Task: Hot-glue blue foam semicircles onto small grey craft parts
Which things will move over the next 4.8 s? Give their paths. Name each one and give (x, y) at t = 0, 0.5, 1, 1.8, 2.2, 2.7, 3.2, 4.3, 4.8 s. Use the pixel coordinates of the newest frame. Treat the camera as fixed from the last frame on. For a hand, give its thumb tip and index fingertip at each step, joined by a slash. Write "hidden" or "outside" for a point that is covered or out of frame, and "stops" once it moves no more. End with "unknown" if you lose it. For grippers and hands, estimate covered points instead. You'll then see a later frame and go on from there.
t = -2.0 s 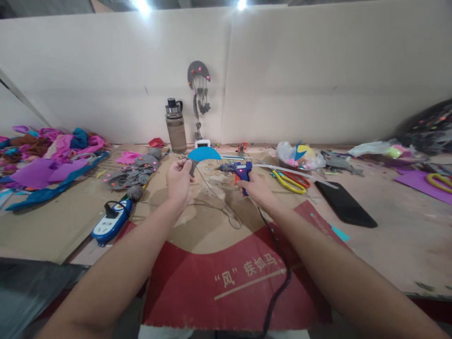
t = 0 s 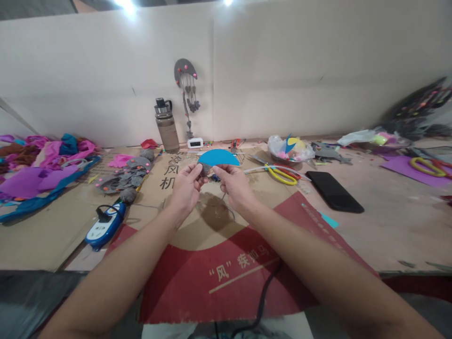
blue foam semicircle with grey part and string: (216, 158) (221, 163) (214, 162) (204, 163) (205, 162) (205, 163) (184, 153) (170, 152) (178, 153)
blue hot glue gun: (216, 178) (216, 178) (216, 178) (216, 178) (216, 178) (216, 178) (216, 178) (228, 180) (227, 177)
left hand: (204, 164)/(202, 168) (208, 167)/(205, 169) (219, 174)/(215, 174) (210, 170)/(211, 174) (211, 172)/(211, 176) (210, 172)/(208, 174) (191, 160)/(191, 165) (178, 158)/(179, 161) (184, 160)/(186, 163)
right hand: (213, 166)/(217, 169) (214, 169)/(216, 158) (217, 168)/(215, 161) (220, 171)/(218, 165) (220, 171)/(218, 174) (220, 172)/(219, 173) (217, 182)/(217, 183) (234, 172)/(243, 179) (234, 185)/(234, 183)

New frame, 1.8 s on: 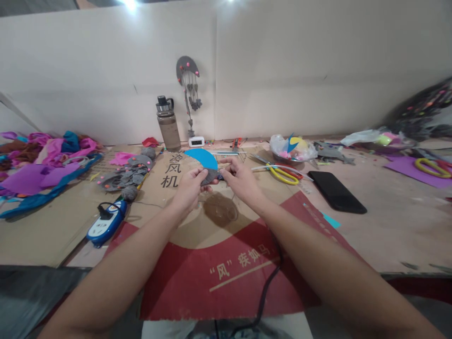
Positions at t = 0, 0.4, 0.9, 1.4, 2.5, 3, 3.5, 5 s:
blue foam semicircle with grey part and string: (205, 161) (206, 160) (206, 161) (185, 151) (171, 150) (179, 151) (182, 151) (188, 151)
blue hot glue gun: (220, 176) (220, 176) (220, 176) (220, 176) (229, 179) (228, 175) (230, 151) (221, 163)
left hand: (211, 169)/(212, 173) (212, 170)/(212, 174) (211, 170)/(209, 172) (192, 158)/(192, 163) (179, 156)/(180, 159) (184, 158)/(187, 161) (190, 159)/(189, 163) (196, 163)/(194, 165)
right hand: (221, 169)/(219, 163) (221, 169)/(219, 172) (221, 171)/(220, 171) (217, 180)/(218, 181) (235, 171)/(244, 178) (235, 184)/(235, 182) (232, 168)/(233, 158) (223, 175)/(221, 171)

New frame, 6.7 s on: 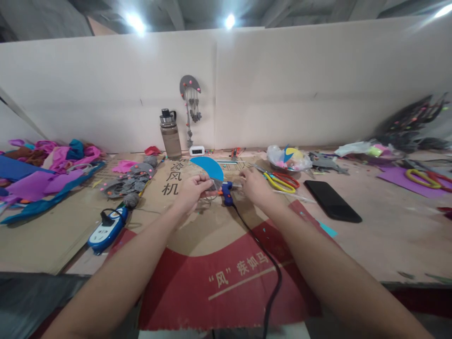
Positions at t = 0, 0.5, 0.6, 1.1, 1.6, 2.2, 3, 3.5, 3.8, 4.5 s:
blue foam semicircle with grey part and string: (210, 169) (230, 185) (230, 185) (208, 169) (184, 152) (189, 153) (189, 156) (190, 157) stops
blue hot glue gun: (226, 190) (226, 190) (226, 190) (223, 189) (223, 168) (239, 161) (238, 160) (223, 169) (221, 171) (220, 172)
left hand: (216, 180)/(210, 182) (232, 197)/(224, 198) (233, 198)/(224, 198) (214, 181)/(209, 183) (193, 164)/(189, 167) (196, 166)/(193, 169) (195, 167)/(192, 170) (196, 170)/(194, 173) stops
right hand: (239, 179)/(238, 180) (246, 186)/(245, 186) (245, 186)/(244, 185) (222, 190)/(228, 195) (234, 181)/(235, 173) (238, 174)/(238, 167) (231, 175)/(230, 169) (223, 181)/(219, 177) (222, 183)/(219, 180) (221, 183)/(219, 181)

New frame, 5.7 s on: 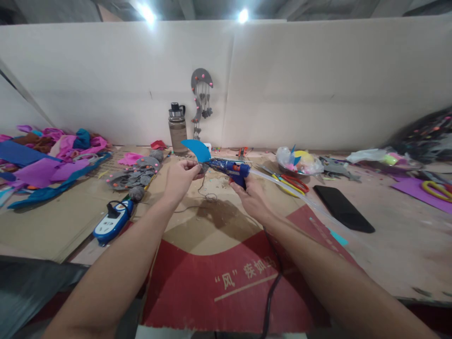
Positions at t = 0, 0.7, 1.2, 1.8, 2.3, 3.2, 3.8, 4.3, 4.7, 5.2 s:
blue foam semicircle with grey part and string: (199, 151) (196, 149) (192, 147) (205, 153) (209, 155) (211, 156) (212, 156) (217, 161) (226, 165) (227, 164)
blue hot glue gun: (233, 169) (234, 169) (235, 168) (228, 182) stops
left hand: (205, 165)/(202, 167) (201, 163)/(199, 164) (199, 160)/(195, 163) (205, 166)/(205, 165) (208, 168)/(208, 168) (216, 169)/(211, 171) (217, 170)/(215, 170) (222, 174)/(216, 175) (224, 178)/(218, 177) (217, 172)/(212, 173)
right hand: (232, 182)/(230, 180) (233, 181)/(231, 179) (232, 179)/(233, 178) (226, 179)/(230, 180) (215, 171)/(219, 176) (223, 170)/(226, 174) (226, 171)/(225, 172) (224, 173)/(224, 174) (223, 173)/(223, 175) (225, 174)/(226, 178)

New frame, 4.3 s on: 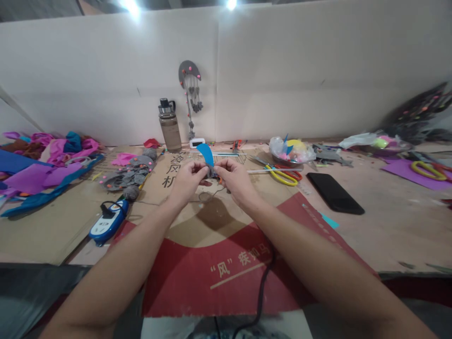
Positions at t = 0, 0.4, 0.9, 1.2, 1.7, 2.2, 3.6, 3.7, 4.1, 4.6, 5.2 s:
blue foam semicircle with grey part and string: (207, 155) (216, 158) (217, 158) (218, 158) (200, 150) (196, 149) (197, 148) (197, 147) (199, 149) (197, 148) (187, 141)
left hand: (213, 169)/(208, 169) (215, 172)/(210, 171) (208, 167)/(203, 168) (207, 165)/(203, 166) (189, 155)/(186, 158) (183, 157)/(181, 159) (184, 157)/(184, 157) (184, 156)/(185, 157) (185, 156)/(185, 157) (183, 156)/(184, 157) (174, 148)/(174, 151)
right hand: (215, 167)/(215, 168) (214, 167)/(214, 169) (216, 168)/(217, 172) (216, 168)/(217, 172) (216, 173)/(219, 178) (214, 171)/(213, 176) (210, 187)/(213, 181) (212, 185)/(216, 181) (210, 185)/(217, 184) (208, 185)/(215, 185) (212, 181)/(218, 180)

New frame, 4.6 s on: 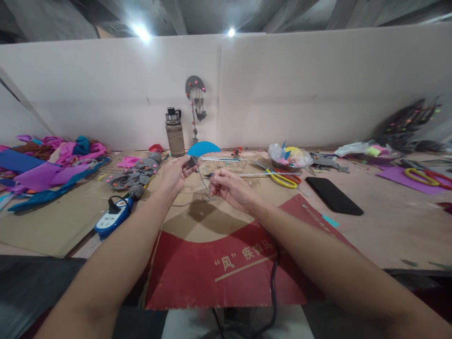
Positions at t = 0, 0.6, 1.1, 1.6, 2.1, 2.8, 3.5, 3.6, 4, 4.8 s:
blue foam semicircle with grey part and string: (202, 149) (193, 142) (201, 147) (206, 151) (203, 148) (202, 151) (202, 152) (202, 152) (198, 157) (198, 157)
blue hot glue gun: (209, 176) (209, 176) (209, 176) (209, 176) (217, 172) (225, 168) (247, 142) (237, 145) (224, 156) (221, 159)
left hand: (189, 156)/(189, 157) (181, 147)/(181, 150) (189, 151)/(189, 153) (195, 154)/(193, 157) (190, 155)/(191, 157) (190, 154)/(191, 157) (191, 155)/(190, 158) (192, 155)/(191, 159) (197, 157)/(196, 161) (199, 159)/(198, 162)
right hand: (213, 179)/(219, 180) (216, 176)/(222, 176) (216, 176)/(220, 175) (217, 173)/(223, 177) (215, 176)/(215, 180) (230, 177)/(232, 172) (241, 158)/(244, 149) (234, 160)/(237, 151) (223, 170)/(222, 155) (223, 172)/(221, 160)

